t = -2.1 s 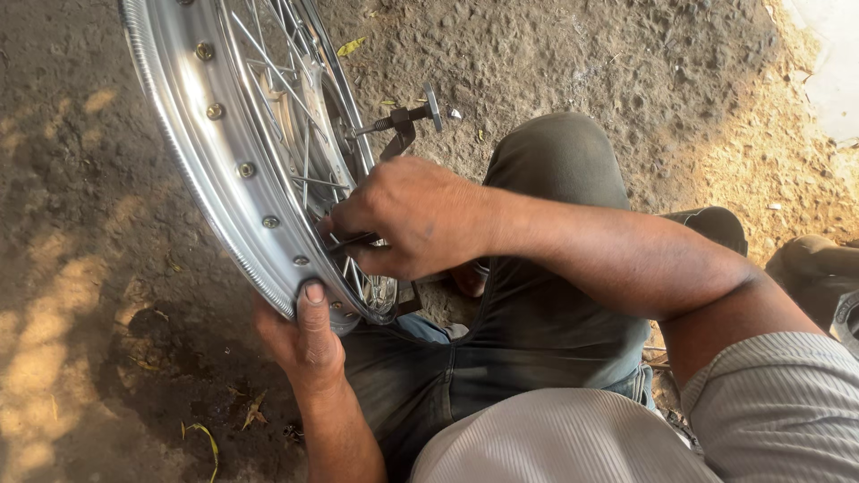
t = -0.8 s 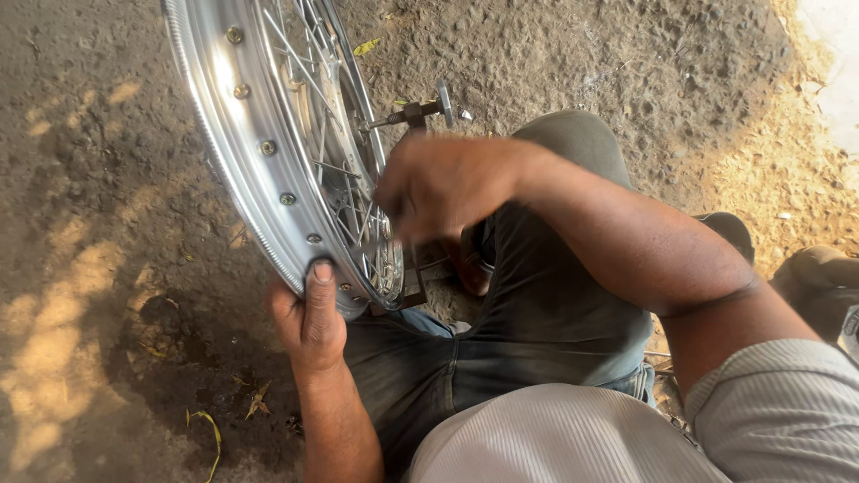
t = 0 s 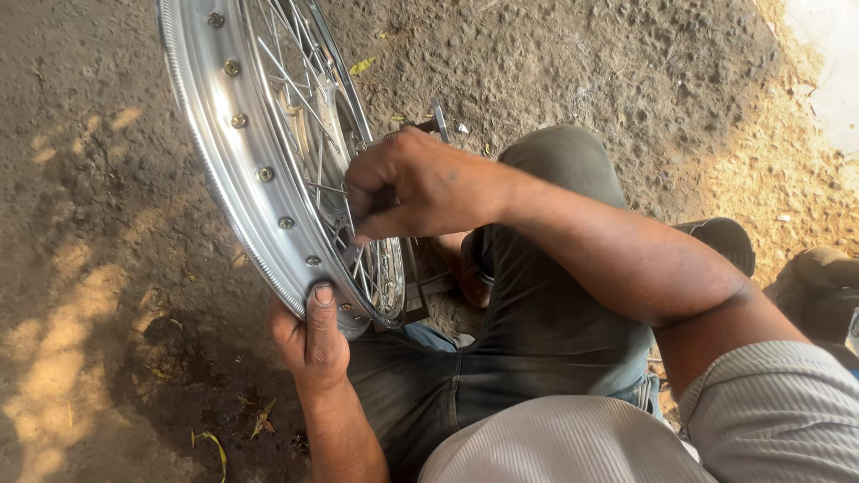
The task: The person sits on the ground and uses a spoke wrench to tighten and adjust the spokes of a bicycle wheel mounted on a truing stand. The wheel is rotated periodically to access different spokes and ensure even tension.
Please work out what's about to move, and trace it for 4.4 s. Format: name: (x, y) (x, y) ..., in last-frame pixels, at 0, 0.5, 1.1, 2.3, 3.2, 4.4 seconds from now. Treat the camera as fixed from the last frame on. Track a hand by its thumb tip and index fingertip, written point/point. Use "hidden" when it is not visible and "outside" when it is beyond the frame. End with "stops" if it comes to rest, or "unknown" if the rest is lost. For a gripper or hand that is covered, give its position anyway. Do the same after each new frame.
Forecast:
small metal spoke wrench: (356, 241) (355, 262) (369, 257) (365, 257) (366, 268) (357, 243)
left hand: (319, 297)/(320, 263) (330, 296)/(246, 256) (332, 299)/(333, 262) (324, 292)/(337, 264) (307, 282)/(280, 240) (324, 305)/(310, 289)
right hand: (348, 243)/(356, 232) (378, 276)/(357, 269) (386, 256)/(368, 257) (380, 262)/(375, 260) (380, 296)/(375, 281) (358, 274)/(340, 245)

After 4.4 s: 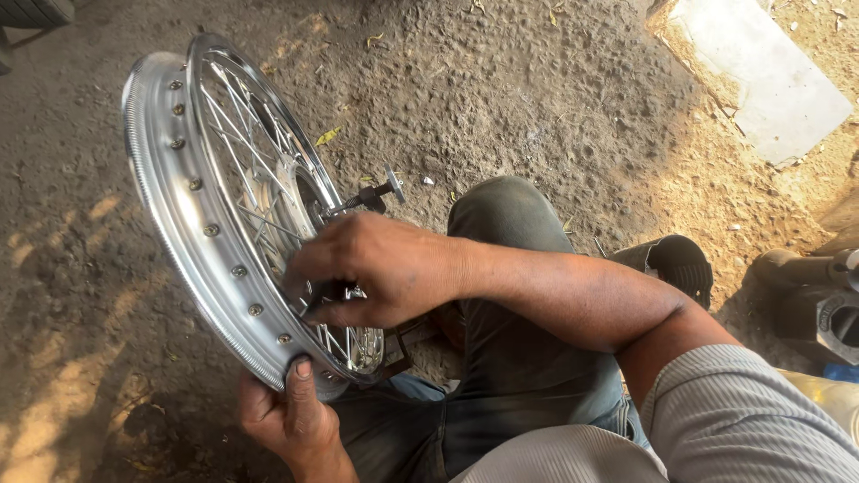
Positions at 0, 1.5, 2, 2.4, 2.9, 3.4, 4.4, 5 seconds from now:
small metal spoke wrench: (319, 298) (324, 327) (319, 323) (329, 316) (324, 311) (335, 323) hidden (310, 313)
left hand: (299, 362)/(286, 347) (284, 349)/(283, 337) (284, 352)/(292, 333) (296, 367)/(303, 346) (303, 366)/(291, 332) (303, 366)/(297, 347) (291, 367)/(283, 347) (280, 357)/(276, 340)
right hand: (322, 326)/(304, 302) (328, 342)/(311, 331) (333, 331)/(330, 326) (342, 316)/(344, 315) (336, 319)/(332, 308) (340, 336)/(337, 319) (343, 344)/(339, 342) (321, 320)/(329, 307)

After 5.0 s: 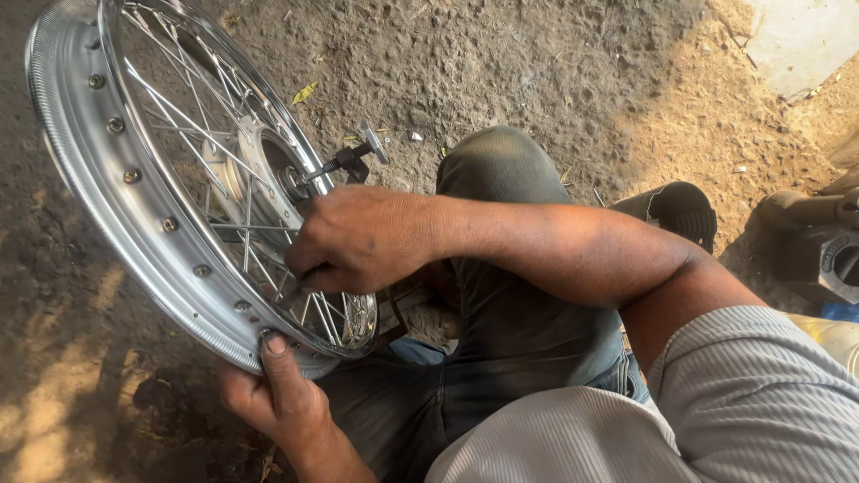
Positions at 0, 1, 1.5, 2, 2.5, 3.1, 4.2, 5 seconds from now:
small metal spoke wrench: (294, 291) (314, 304) (255, 242) (313, 318) (305, 305) (288, 233) (254, 245) (293, 292)
left hand: (269, 338)/(265, 320) (254, 336)/(241, 283) (261, 338)/(266, 315) (276, 344)/(219, 295) (267, 345)/(242, 292) (287, 333)/(263, 289) (268, 340)/(254, 295) (236, 340)/(205, 304)
right hand: (306, 297)/(315, 282) (326, 330)/(319, 314) (260, 274)/(270, 252) (337, 325)/(314, 321) (314, 312)/(327, 306) (279, 277)/(264, 269) (256, 274)/(224, 223) (303, 315)/(308, 291)

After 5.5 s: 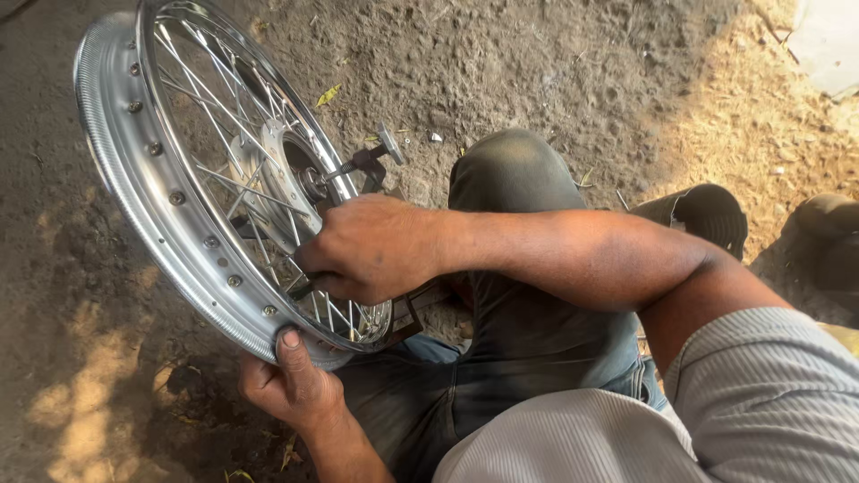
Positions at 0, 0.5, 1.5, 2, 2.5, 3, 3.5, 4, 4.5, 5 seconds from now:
silver spoked wheel: (239, 181) (234, 199) (242, 202) (227, 182) (239, 206) (233, 196) (237, 193) (238, 197) (231, 207) (239, 215)
small metal spoke wrench: (307, 286) (314, 301) (311, 287) (309, 284) (321, 305) (329, 284) (317, 292) (308, 299) (326, 318) (340, 316)
left hand: (283, 333)/(287, 320) (287, 342)/(286, 324) (276, 337)/(281, 317) (279, 336)/(278, 319) (271, 333)/(275, 318) (290, 348)/(279, 316) (300, 346)/(306, 310) (297, 336)/(319, 328) (295, 348)/(300, 323) (296, 345)/(304, 329)
right hand: (325, 290)/(331, 273) (320, 310)/(326, 293) (340, 284)/(339, 272) (324, 295)/(315, 264) (336, 311)/(330, 292) (337, 298)/(325, 279) (322, 304)/(308, 290) (325, 294)/(311, 285) (338, 317)/(339, 296) (366, 323)/(339, 296)

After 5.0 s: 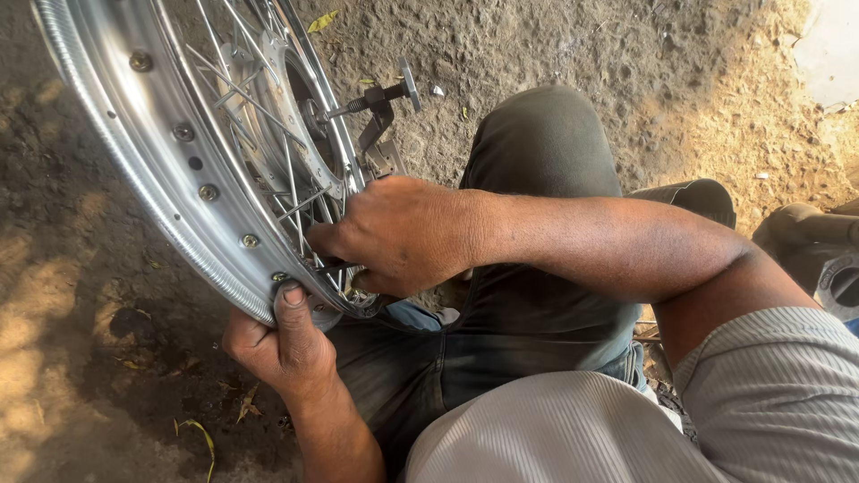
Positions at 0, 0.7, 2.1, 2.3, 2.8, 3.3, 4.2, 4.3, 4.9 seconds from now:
silver spoked wheel: (231, 134) (229, 144) (217, 132) (221, 128) (268, 196) (249, 209) (272, 181) (274, 187) (281, 195)
small metal spoke wrench: (336, 267) (323, 246) (317, 262) (317, 255) (318, 241) (314, 234) hidden hidden hidden
left hand: (287, 293)/(291, 278) (291, 293)/(291, 274) (272, 283)/(279, 267) (269, 279)/(280, 266) (249, 226)/(258, 218) (258, 262)/(278, 270) (308, 277)/(337, 258) (311, 276)/(335, 258) (318, 274)/(334, 266)
right hand: (363, 278)/(336, 246) (331, 271)/(317, 240) (329, 251)/(343, 235) (353, 250)/(350, 243) (326, 249)/(304, 210) (313, 251)/(327, 237) (366, 215)/(355, 208) (375, 221)/(364, 208) (375, 179)/(364, 175)

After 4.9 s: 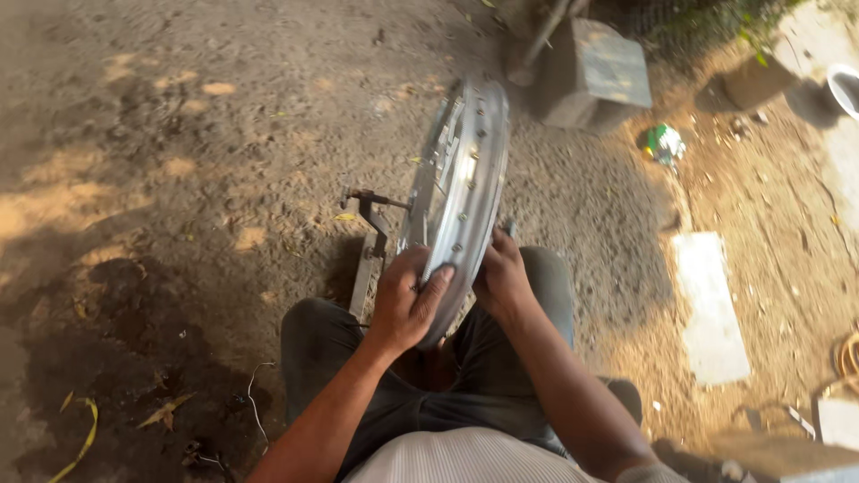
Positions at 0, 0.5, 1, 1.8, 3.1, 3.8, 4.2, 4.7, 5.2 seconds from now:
silver spoked wheel: (454, 208) (467, 202) (454, 185) (467, 184) (444, 161) (467, 175) (499, 177) (495, 187) (468, 199)
small metal spoke wrench: hidden (473, 275) (447, 267) (511, 266) (444, 202) (493, 226) (495, 231) (497, 239) (499, 247)
left hand: (448, 266)/(443, 271) (442, 261)/(435, 271) (423, 254)/(427, 242) (439, 247)/(442, 241) (426, 240)/(420, 236) (444, 227)/(440, 221) (479, 215)/(466, 189) (481, 217)/(463, 202) (465, 236)/(459, 229)
right hand: (474, 238)/(465, 233) (459, 278)/(462, 288) (452, 262)/(456, 278) (505, 269)/(497, 270) (444, 224)/(438, 229) (492, 235)/(491, 234) (676, 344)/(661, 324) (625, 288)/(612, 284) (503, 259)/(506, 251)

